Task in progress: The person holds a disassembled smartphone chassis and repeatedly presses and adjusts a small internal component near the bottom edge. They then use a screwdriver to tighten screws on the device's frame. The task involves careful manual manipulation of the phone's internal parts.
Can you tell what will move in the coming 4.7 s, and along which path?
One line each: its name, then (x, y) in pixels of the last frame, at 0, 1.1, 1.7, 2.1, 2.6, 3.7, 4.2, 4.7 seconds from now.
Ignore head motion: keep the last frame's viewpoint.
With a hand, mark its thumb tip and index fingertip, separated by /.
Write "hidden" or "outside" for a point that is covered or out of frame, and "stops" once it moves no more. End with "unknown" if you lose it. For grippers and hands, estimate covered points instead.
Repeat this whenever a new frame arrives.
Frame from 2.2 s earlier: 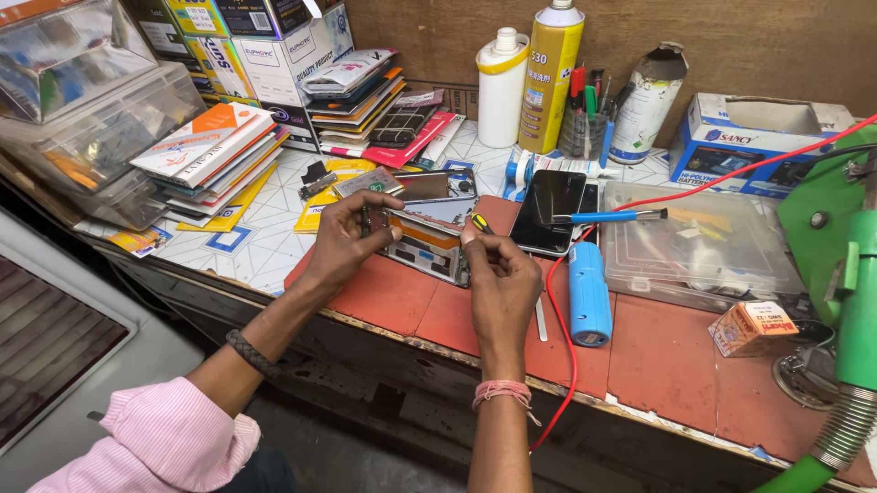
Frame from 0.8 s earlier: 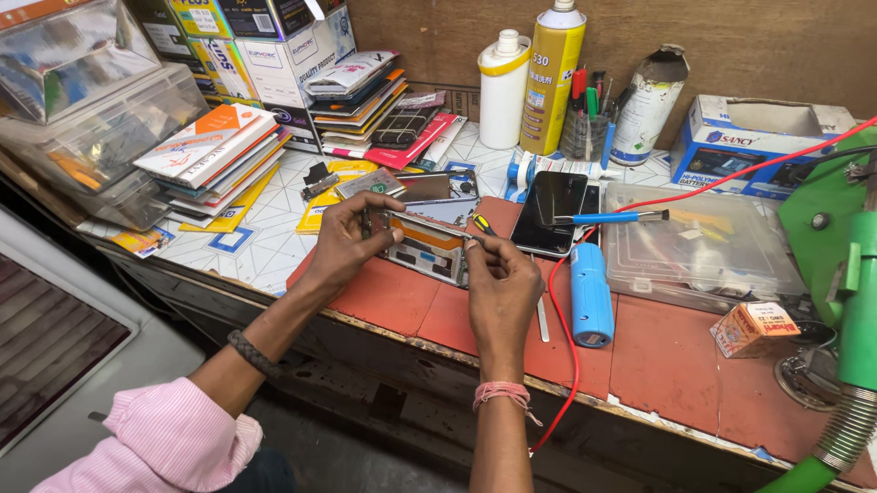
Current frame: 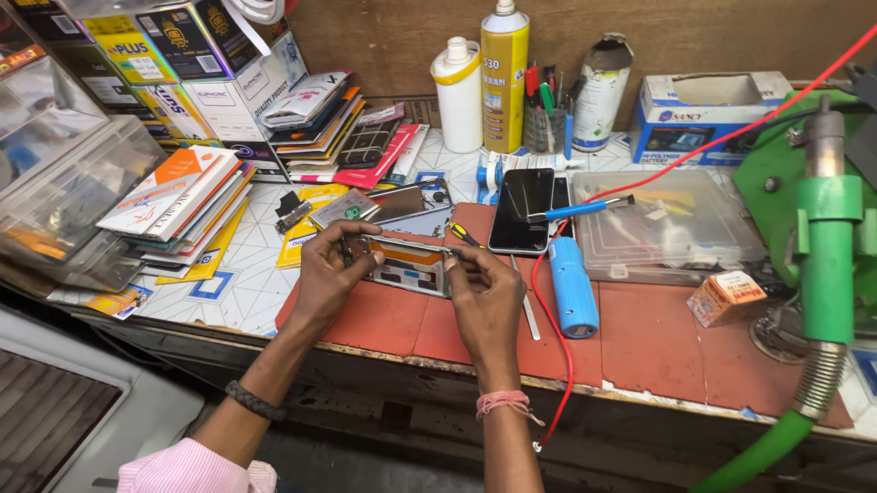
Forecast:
disassembled smartphone chassis with orange flex cable: (404, 264) (399, 268) (393, 271) (388, 270) (386, 271) (380, 276) stops
left hand: (383, 258)/(379, 231) (396, 266)/(427, 249) (389, 271)/(425, 251) (391, 273)/(422, 251) (399, 278)/(421, 254) (397, 270)/(420, 255) stops
right hand: (449, 260)/(450, 248) (441, 259)/(440, 257) (442, 266)/(437, 258) (439, 265)/(436, 261) (439, 263)/(446, 256) (439, 266)/(439, 259) (439, 268)/(448, 255) (436, 269)/(434, 257)

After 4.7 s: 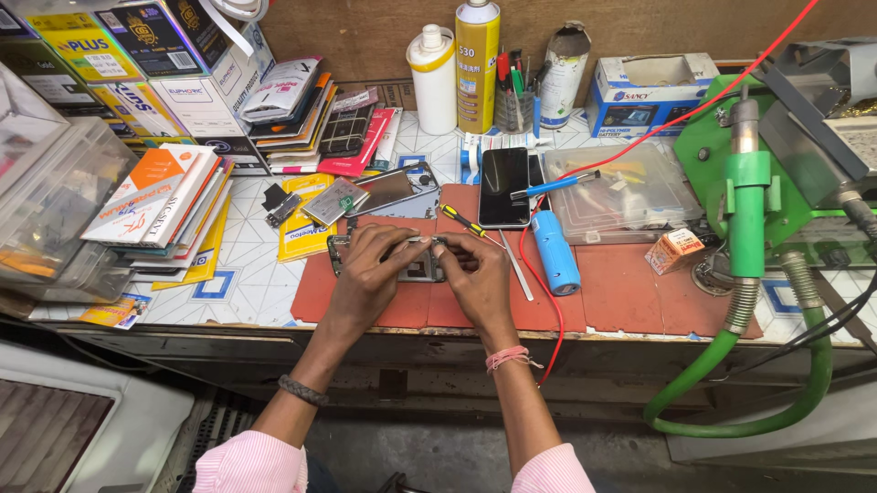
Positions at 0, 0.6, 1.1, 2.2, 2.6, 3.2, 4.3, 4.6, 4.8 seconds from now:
disassembled smartphone chassis with orange flex cable: (388, 259) (388, 258) (389, 257) (448, 219) (467, 222) (461, 224) stops
left hand: (401, 251)/(427, 236) (404, 255)/(427, 239) (399, 254)/(425, 235) (404, 240)/(409, 224) (419, 270)/(419, 251) (417, 267)/(419, 252) (414, 267)/(416, 259) stops
right hand: (439, 247)/(435, 237) (437, 247)/(434, 241) (436, 251)/(433, 238) (432, 260)/(430, 249) (442, 252)/(444, 240) (435, 256)/(437, 248) (427, 265)/(439, 249) (430, 267)/(458, 271) (429, 263)/(433, 250)

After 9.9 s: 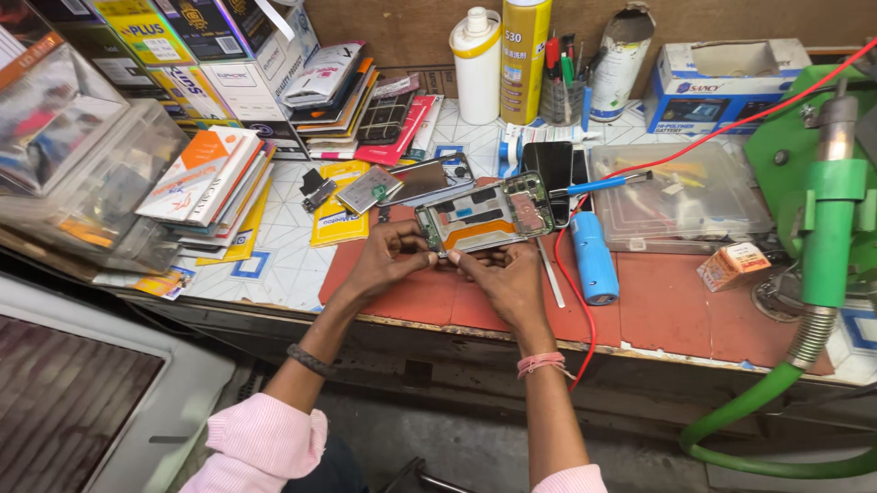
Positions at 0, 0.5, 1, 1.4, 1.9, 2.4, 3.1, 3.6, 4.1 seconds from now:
left hand: (434, 258)/(433, 248) (431, 255)/(435, 248) (437, 259)/(440, 253) (438, 263)/(443, 255) (442, 266)/(442, 257) (447, 270)/(445, 257) stops
right hand: (454, 254)/(459, 247) (452, 257)/(455, 249) (446, 264)/(451, 246) (450, 264)/(455, 248) (448, 265)/(455, 248) (445, 268)/(454, 253) stops

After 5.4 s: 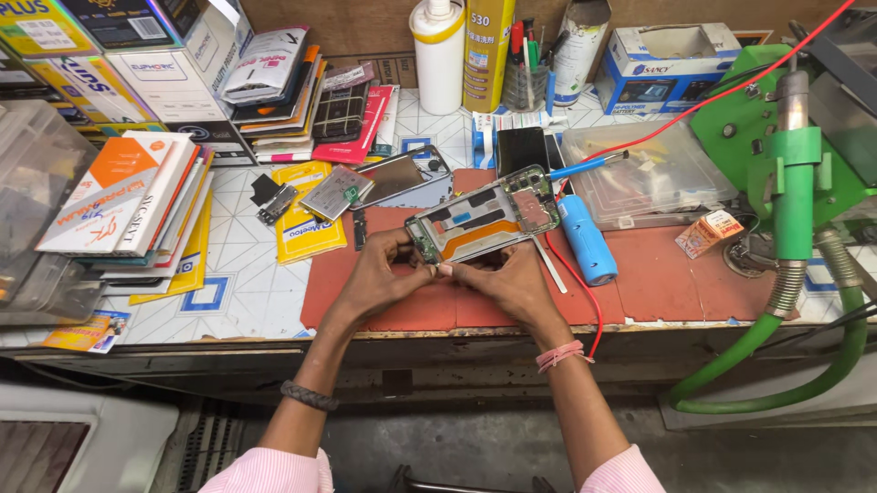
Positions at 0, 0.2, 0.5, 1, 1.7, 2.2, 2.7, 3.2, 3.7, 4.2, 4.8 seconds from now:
disassembled smartphone chassis with orange flex cable: (482, 219) (480, 220) (480, 220) (479, 223) (483, 225) (494, 213) (489, 216) (449, 236) (439, 236) (436, 222) (428, 238)
small black plastic phone component: (359, 229) (359, 229) (359, 229) (359, 229) (359, 229) (359, 229) (359, 229) (359, 233) (368, 236) (385, 248) (390, 246)
left hand: (440, 271)/(433, 262) (445, 273)/(441, 258) (442, 272)/(439, 258) (443, 274)/(439, 257) (433, 271)/(434, 263) (407, 246)/(428, 238) (312, 227)/(323, 212) (364, 238)/(348, 212) (371, 245)/(360, 205) (419, 247)/(410, 224) (384, 248)/(408, 221)
right hand: (447, 269)/(455, 248) (445, 271)/(455, 244) (444, 273)/(455, 245) (445, 275)/(454, 247) (449, 273)/(459, 243) (463, 266)/(463, 249) (493, 259)/(487, 216) (472, 264)/(464, 216) (463, 257)/(463, 215) (460, 254)/(461, 215) (459, 252)/(458, 225)

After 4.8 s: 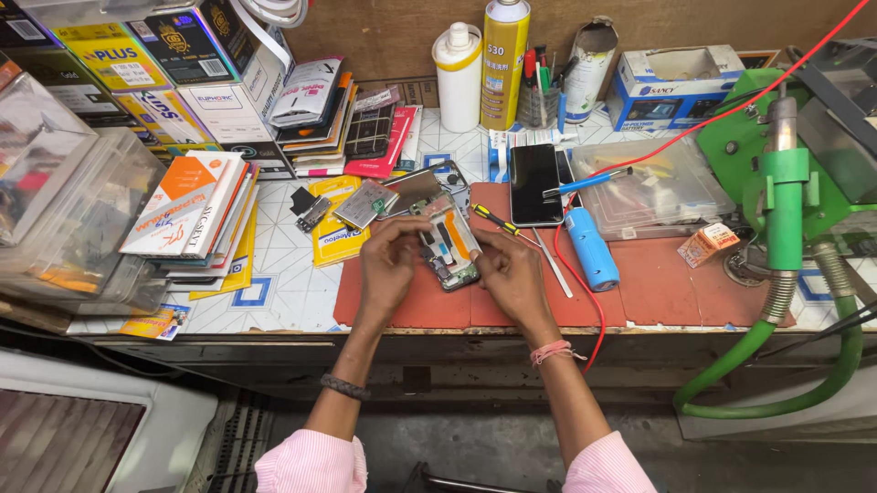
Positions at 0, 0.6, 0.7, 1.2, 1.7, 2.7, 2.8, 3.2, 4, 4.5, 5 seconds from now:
small black plastic phone component: (412, 249) (439, 271) (440, 271) (452, 256) (459, 255) (469, 278) (467, 278) (448, 266) (459, 261) (462, 278) (458, 280)
left hand: (407, 251)/(429, 227) (435, 283)/(458, 263) (438, 279)/(460, 260) (449, 264)/(450, 246) (454, 265)/(451, 245) (459, 273)/(462, 230) (458, 273)/(461, 227) (444, 265)/(459, 240) (461, 274)/(453, 252) (458, 290)/(449, 270) (464, 295)/(450, 273)
right hand: (474, 256)/(474, 232) (483, 254)/(478, 234) (482, 255)/(477, 236) (471, 254)/(469, 245) (473, 256)/(471, 245) (464, 259)/(468, 249) (463, 262)/(463, 251) (458, 275)/(460, 261) (471, 260)/(470, 247) (484, 251)/(482, 241) (483, 272)/(471, 256)

